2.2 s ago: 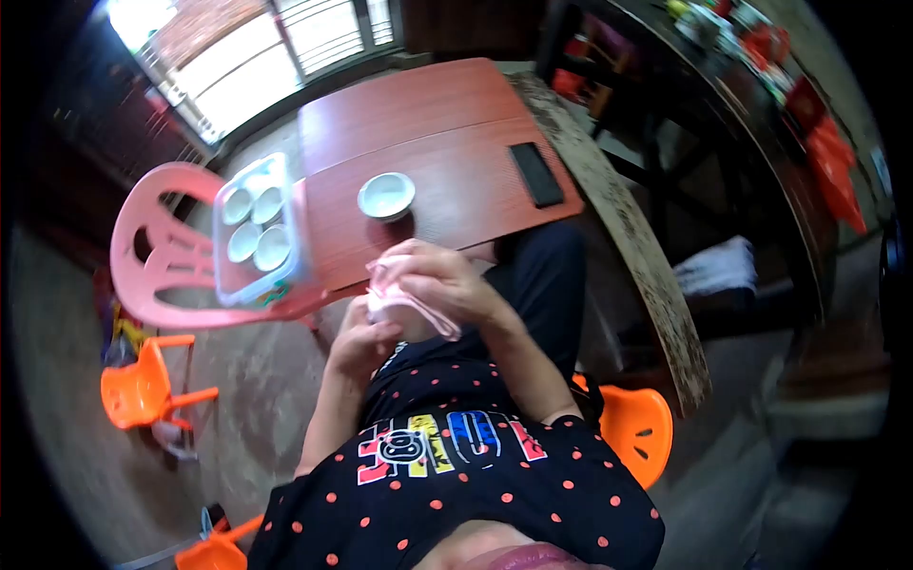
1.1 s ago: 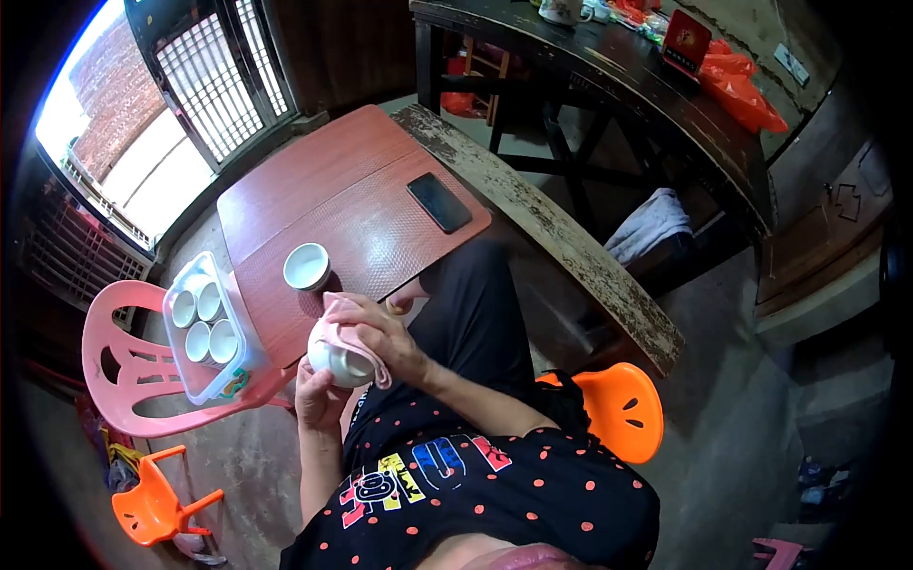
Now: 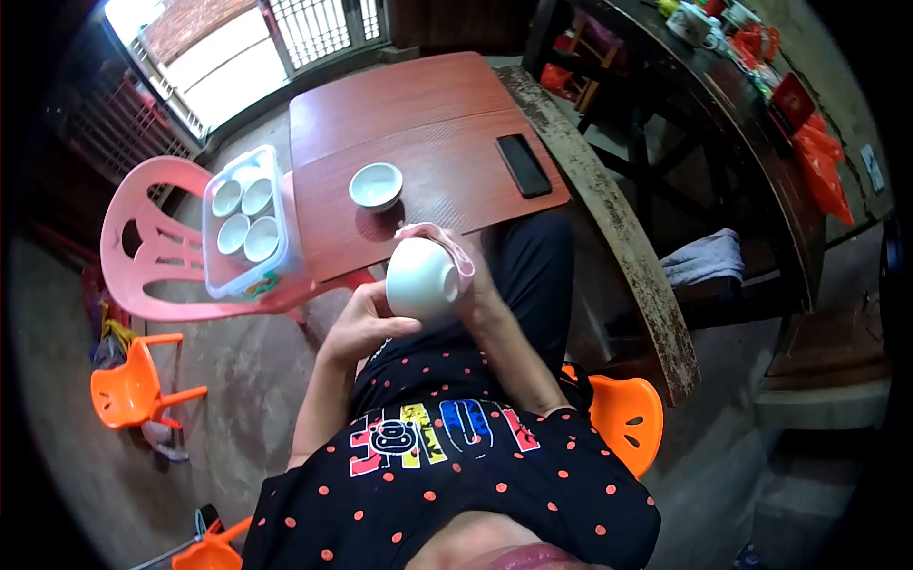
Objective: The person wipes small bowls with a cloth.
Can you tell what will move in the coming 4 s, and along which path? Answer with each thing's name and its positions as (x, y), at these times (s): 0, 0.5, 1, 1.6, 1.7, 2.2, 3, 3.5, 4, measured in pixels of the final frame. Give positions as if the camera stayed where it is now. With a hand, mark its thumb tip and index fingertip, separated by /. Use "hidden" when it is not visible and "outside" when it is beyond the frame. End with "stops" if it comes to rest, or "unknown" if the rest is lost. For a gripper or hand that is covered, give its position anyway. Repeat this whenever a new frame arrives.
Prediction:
pink cloth: (442, 242) (406, 269) (438, 260) (428, 240) (411, 244) (399, 269) (347, 331) (360, 311) (362, 296)
small white bowl: (422, 278) (380, 283) (399, 286) (390, 253) (374, 252) (358, 273) (364, 309) (369, 331) (378, 327)
left hand: (416, 319)/(422, 295) (358, 288)/(384, 265) (401, 321)/(413, 299) (402, 288)/(408, 267) (387, 279)/(396, 258) (348, 286)/(366, 253) (389, 350)/(389, 319) (366, 341)/(376, 294) (347, 326)/(368, 290)
right hand: (427, 247)/(404, 243) (405, 268)/(389, 252) (418, 247)/(388, 243) (432, 246)/(421, 214) (410, 268)/(418, 221) (401, 288)/(390, 265) (348, 339)/(329, 318) (355, 286)/(338, 275) (358, 276)/(345, 268)

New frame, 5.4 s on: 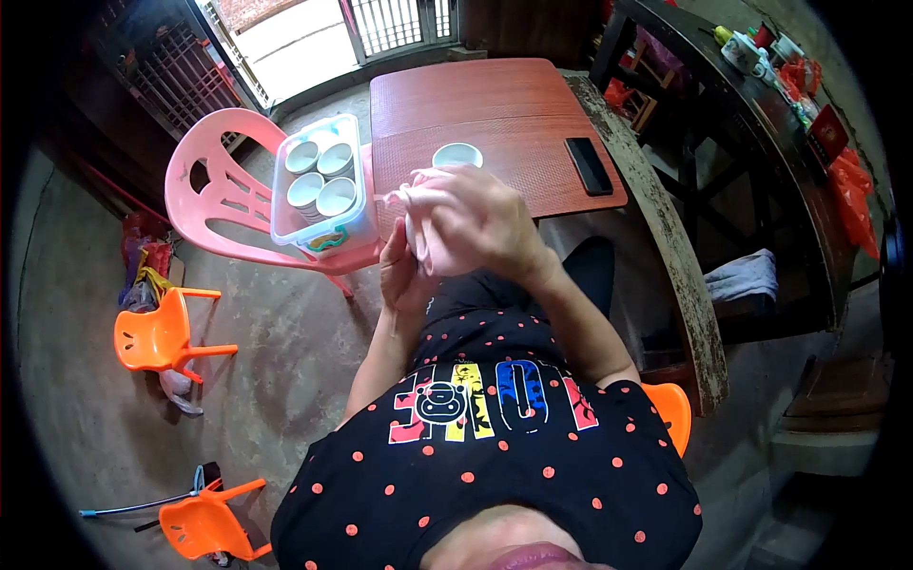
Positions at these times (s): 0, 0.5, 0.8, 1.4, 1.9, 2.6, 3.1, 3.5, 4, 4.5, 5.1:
pink cloth: (435, 225) (483, 170) (449, 200) (485, 229) (435, 251) (422, 257) (432, 242) (448, 247) (441, 256) (439, 262) (439, 269)
small white bowl: (424, 232) (462, 219) (427, 212) (456, 232) (420, 241) (415, 250) (421, 242) (427, 240) (433, 238) (431, 241) (437, 238)
left hand: (389, 222)/(422, 192) (462, 261)/(463, 238) (443, 236)/(447, 209) (425, 221)/(436, 191) (401, 207)/(429, 210) (402, 212)/(430, 203) (402, 213)/(423, 198) (425, 223)/(428, 204) (410, 207)/(434, 204) (415, 210)/(431, 205) (425, 217)/(436, 207)
right hand: (440, 222)/(420, 196) (506, 186)/(469, 176) (447, 222)/(463, 165) (496, 216)/(475, 214) (424, 312)/(415, 268) (429, 291)/(425, 278) (426, 270)/(424, 266) (440, 247)/(430, 254) (436, 281)/(435, 266) (435, 275)/(430, 261) (437, 274)/(432, 272)

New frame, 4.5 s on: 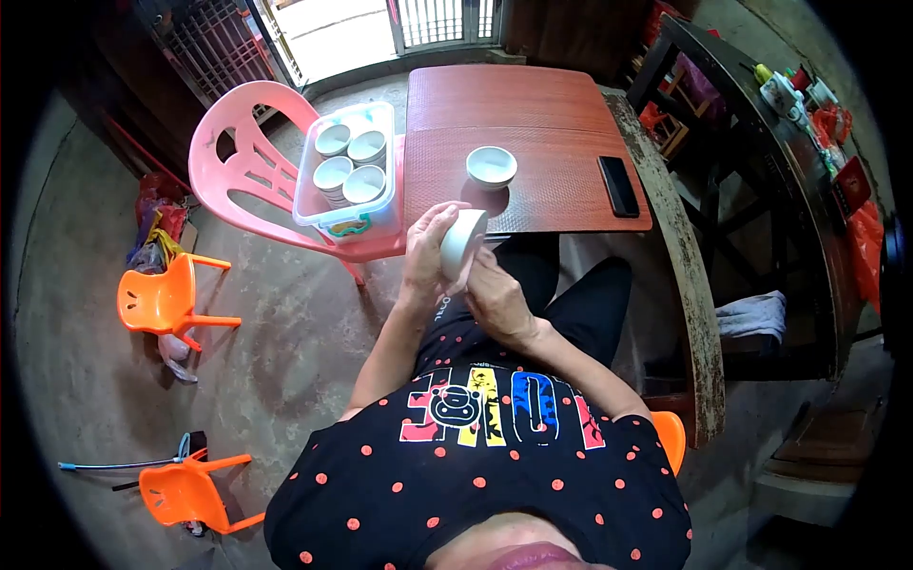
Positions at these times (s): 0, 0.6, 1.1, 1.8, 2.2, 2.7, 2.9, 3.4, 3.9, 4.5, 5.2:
pink cloth: (468, 265) (467, 272) (463, 242) (463, 232) (496, 218) (510, 229) (490, 230) (512, 229) (527, 230) (536, 246) (569, 208)
small white bowl: (462, 244) (472, 240) (451, 234) (466, 234) (492, 234) (511, 242) (505, 222) (505, 233) (516, 233) (509, 251) (503, 220)
left hand: (451, 210)/(467, 207) (460, 218)/(472, 210) (426, 201)/(454, 203) (427, 203)/(461, 198) (463, 223)/(463, 197) (491, 239)/(487, 199) (441, 202)/(487, 202) (469, 223)/(477, 198) (480, 233)/(486, 206) (470, 234)/(488, 229) (471, 214)/(495, 205)
right hand: (462, 278)/(459, 263) (466, 277)/(460, 274) (458, 281)/(454, 263) (460, 278)/(451, 271) (486, 239)/(468, 243) (505, 237)/(488, 243) (483, 267)/(478, 251) (505, 249)/(492, 246) (518, 249)/(502, 243) (540, 245)/(517, 245) (554, 245)/(552, 227)

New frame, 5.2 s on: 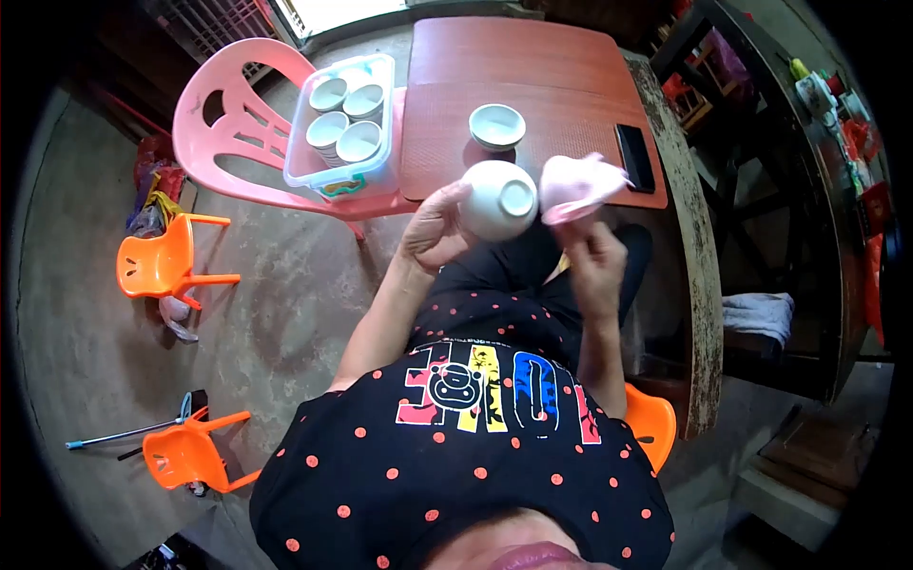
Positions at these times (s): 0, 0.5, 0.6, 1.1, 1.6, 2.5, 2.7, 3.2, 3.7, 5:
pink cloth: (578, 187) (532, 181) (529, 172) (544, 236) (536, 223) (542, 218) (543, 218) (550, 217) (601, 198) (574, 222)
small white bowl: (496, 201) (547, 205) (547, 201) (517, 211) (331, 113) (323, 128) stops
small white bowl: (496, 125) (496, 125) (496, 125) (496, 125) (496, 125) (496, 125) (496, 125) (496, 125) (511, 118) (541, 223)
left hand: (466, 185)/(494, 175) (541, 243)/(547, 230) (548, 245)/(552, 229) (519, 245)/(536, 221) (342, 140)/(347, 131) (328, 143)/(331, 137) (332, 133)/(337, 116) (506, 150)/(504, 130) (525, 144)/(521, 140) (528, 220)/(534, 226)
right hand: (556, 228)/(556, 206) (550, 180)/(522, 171) (548, 176)/(523, 168) (550, 208)/(523, 199) (559, 221)/(533, 203) (563, 215)/(542, 201) (564, 216)/(544, 202) (576, 218)/(555, 203) (617, 208)/(603, 180) (549, 200)/(545, 190)

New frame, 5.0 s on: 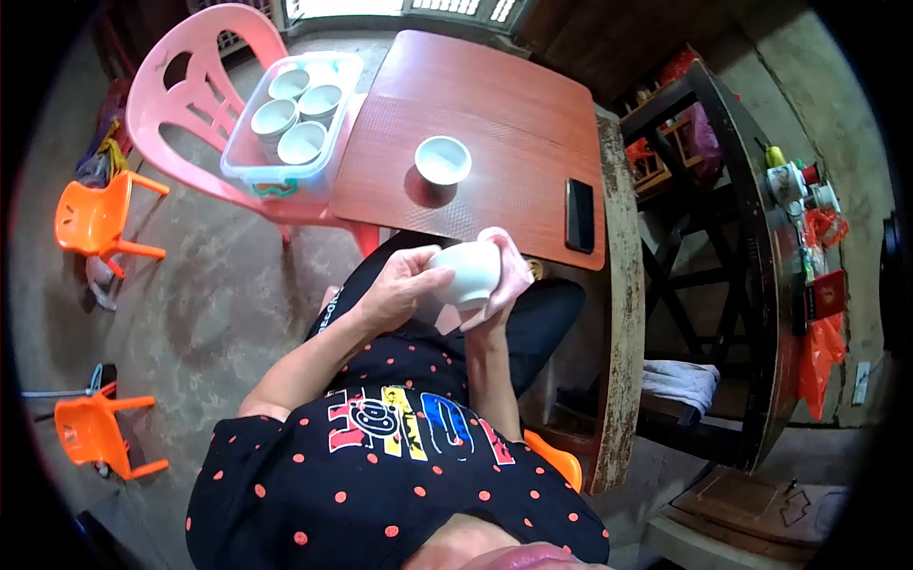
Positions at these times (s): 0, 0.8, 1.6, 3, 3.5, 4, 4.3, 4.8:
pink cloth: (501, 278) (454, 276) (448, 284) (469, 281) (492, 267) (440, 280) (491, 264) (485, 276)
small white bowl: (465, 274) (429, 275) (415, 276) (439, 263) (458, 283) (425, 284) (454, 261) (440, 265)
left hand: (450, 270)/(456, 276) (438, 273)/(454, 258) (426, 253)/(444, 243) (409, 265)/(444, 250) (442, 326)/(457, 313) (409, 286)/(441, 266) (424, 306)/(451, 280) (400, 263)/(440, 242)
right hand: (479, 251)/(477, 238) (478, 254)/(467, 232) (465, 267)/(453, 244) (456, 294)/(478, 248) (469, 257)/(456, 243) (454, 283)/(441, 257) (467, 272)/(470, 234) (456, 280)/(457, 244)

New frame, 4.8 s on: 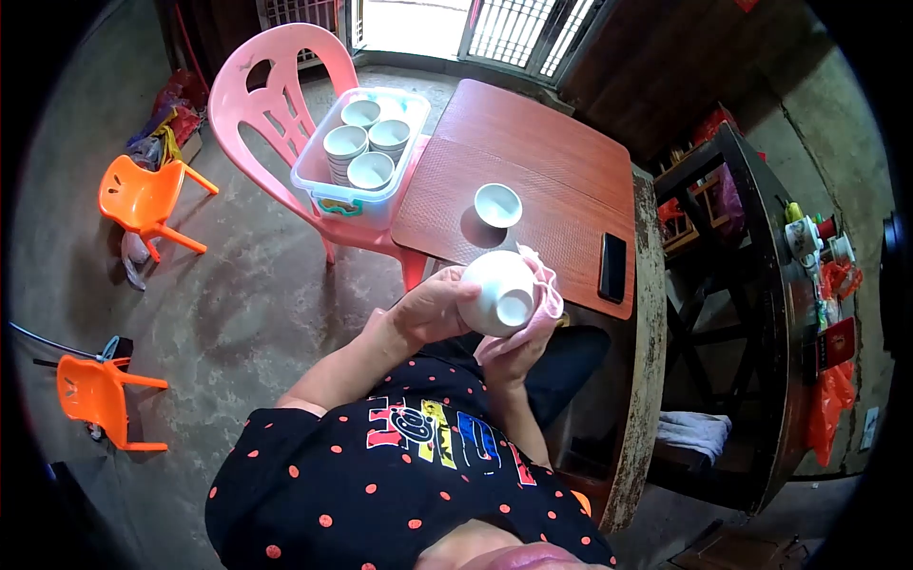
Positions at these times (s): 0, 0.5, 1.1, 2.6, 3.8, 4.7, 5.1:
pink cloth: (539, 302) (552, 291) (514, 315) (520, 303) (492, 283) (550, 308) (517, 287)
small white bowl: (498, 292) (514, 293) (493, 326) (494, 317) hidden (515, 309) (494, 286)
left hand: (471, 283)/(502, 272) (497, 334)/(515, 318) (484, 315)/(512, 305) (491, 327)/(512, 307) (497, 335)/(509, 305) (507, 341)/(519, 319) (482, 284)/(505, 273)
right hand: (515, 303)/(518, 274) (534, 295)/(541, 268) (530, 296)/(510, 287) (542, 284)/(522, 267) (494, 298)/(497, 267) (533, 295)/(536, 276) (528, 297)/(521, 267)

